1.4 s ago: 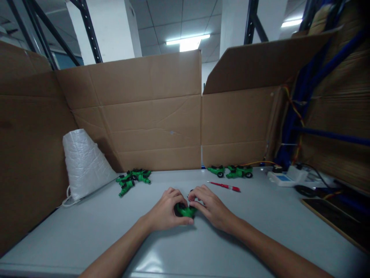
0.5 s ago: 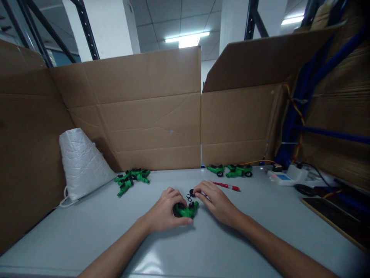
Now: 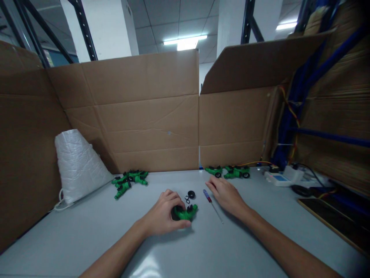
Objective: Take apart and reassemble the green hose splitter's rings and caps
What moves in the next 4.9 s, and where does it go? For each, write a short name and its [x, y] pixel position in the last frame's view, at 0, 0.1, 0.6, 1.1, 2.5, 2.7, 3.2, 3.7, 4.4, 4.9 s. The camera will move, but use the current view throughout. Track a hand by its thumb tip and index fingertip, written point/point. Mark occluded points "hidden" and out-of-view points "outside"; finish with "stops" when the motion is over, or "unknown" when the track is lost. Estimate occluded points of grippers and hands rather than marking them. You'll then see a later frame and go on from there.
green plastic hose splitter: [184, 213] [185, 213] [185, 214] [186, 214] [190, 220] stops
purple-handled screwdriver: [212, 204] [212, 204] [207, 194] [204, 193] [196, 194] [196, 193] [195, 193] [196, 195] [197, 195] [193, 193]
left hand: [192, 229]/[186, 212] [192, 229]/[186, 213] [192, 219]/[187, 209] [192, 216]/[188, 211] [195, 215]/[189, 218] stops
right hand: [209, 183]/[211, 189] [207, 186]/[209, 191] [204, 190]/[208, 194] [201, 181]/[199, 183] [198, 187]/[195, 184] [198, 187]/[195, 184] [197, 189]/[194, 185] [197, 190]/[196, 186] [197, 191]/[197, 187] [192, 190]/[192, 187]

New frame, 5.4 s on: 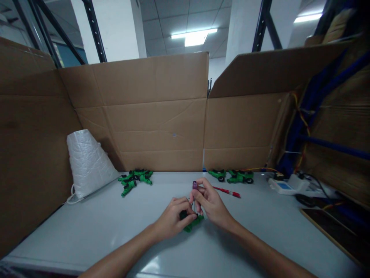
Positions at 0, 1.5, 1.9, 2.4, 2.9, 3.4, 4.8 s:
green plastic hose splitter: [191, 222] [191, 221] [195, 222] [198, 228] [197, 229] [197, 223] [199, 227]
purple-handled screwdriver: [195, 195] [195, 194] [196, 196] [198, 200] [198, 202] [196, 194] [202, 201]
left hand: [197, 217]/[193, 219] [196, 217]/[197, 218] [195, 218]/[195, 223] [200, 225]/[199, 228] [199, 224]/[200, 229] [199, 218]/[201, 223] [202, 222]/[203, 228]
right hand: [193, 190]/[194, 189] [196, 192]/[192, 198] [198, 195]/[194, 200] [199, 200]/[194, 203] [201, 202]/[195, 206] [198, 194]/[191, 195] [200, 203]/[202, 207]

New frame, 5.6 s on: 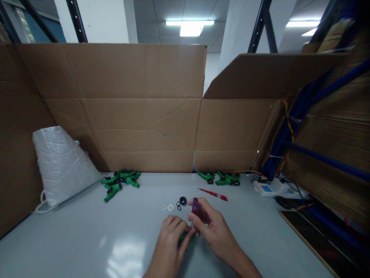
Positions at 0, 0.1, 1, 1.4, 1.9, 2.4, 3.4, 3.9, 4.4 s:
green plastic hose splitter: [185, 236] [186, 236] [184, 233] [185, 232] [183, 233] [183, 233] [182, 233] [183, 231] [181, 226]
purple-handled screwdriver: [194, 212] [193, 212] [191, 211] [191, 211] [191, 211] [189, 209] [187, 208] [187, 207] [181, 202]
left hand: [192, 233]/[193, 240] [192, 232]/[192, 238] [188, 230]/[189, 233] [189, 230]/[189, 233] [189, 230]/[189, 234] [189, 230]/[189, 237] [188, 231]/[188, 234] [187, 228]/[189, 228] [186, 223]/[186, 223]
right hand: [190, 214]/[188, 208] [191, 213]/[189, 199] [190, 207]/[194, 205] [195, 202]/[188, 204] [194, 202]/[187, 203] [188, 204]/[185, 204] [185, 206]/[189, 206] [184, 206]/[185, 206] [182, 199]/[178, 205]

